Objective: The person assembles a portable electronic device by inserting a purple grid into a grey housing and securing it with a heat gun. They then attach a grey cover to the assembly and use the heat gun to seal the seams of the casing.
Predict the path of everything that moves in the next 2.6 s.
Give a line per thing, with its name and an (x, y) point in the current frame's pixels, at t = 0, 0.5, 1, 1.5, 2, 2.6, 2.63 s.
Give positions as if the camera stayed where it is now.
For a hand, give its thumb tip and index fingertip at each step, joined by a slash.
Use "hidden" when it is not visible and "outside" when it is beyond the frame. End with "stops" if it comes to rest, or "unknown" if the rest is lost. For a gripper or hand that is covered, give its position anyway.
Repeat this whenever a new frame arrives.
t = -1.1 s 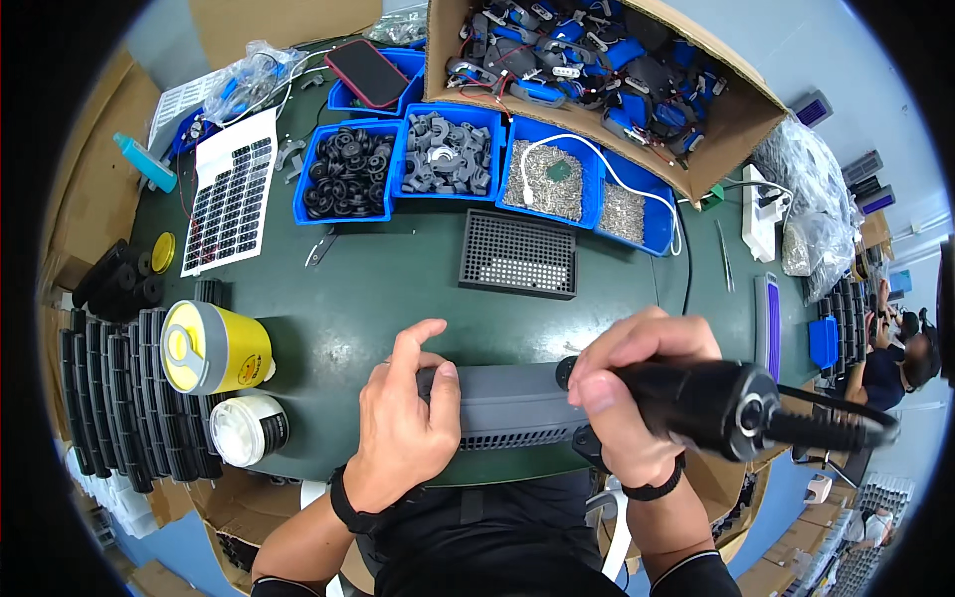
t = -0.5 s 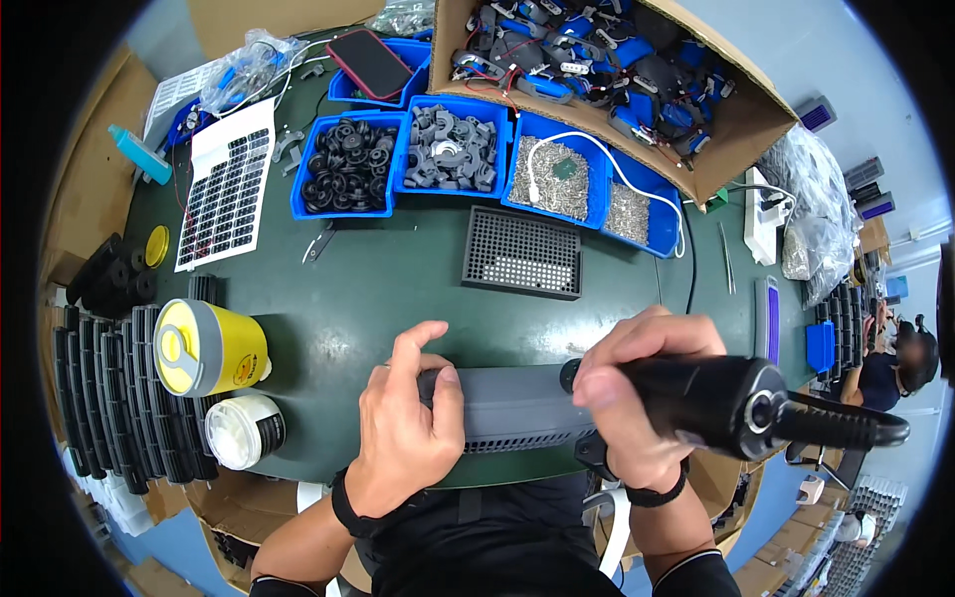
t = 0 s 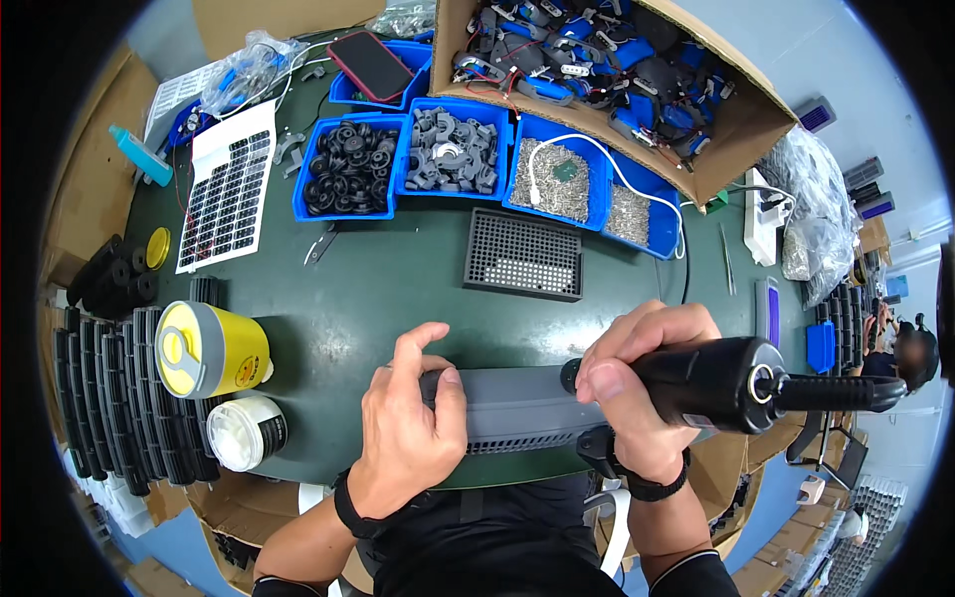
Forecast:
long grey plastic housing: (540, 407) (525, 418) (522, 420) (523, 419) (541, 456) (533, 471) (534, 470)
black electric screwdriver: (692, 382) (787, 374) (759, 384) (780, 392) (714, 314) (715, 345) (715, 345)
left hand: (439, 377)/(439, 329) (386, 380)/(387, 326) (385, 381)/(388, 333) (389, 378)/(384, 328) (440, 495)/(392, 419) (419, 496)/(393, 423) (425, 498)/(393, 414)
right hand: (572, 373)/(627, 340) (765, 352)/(772, 328) (696, 358)/(723, 343) (738, 380)/(759, 358) (692, 319)/(717, 283) (689, 417)/(657, 373) (696, 430)/(650, 382)

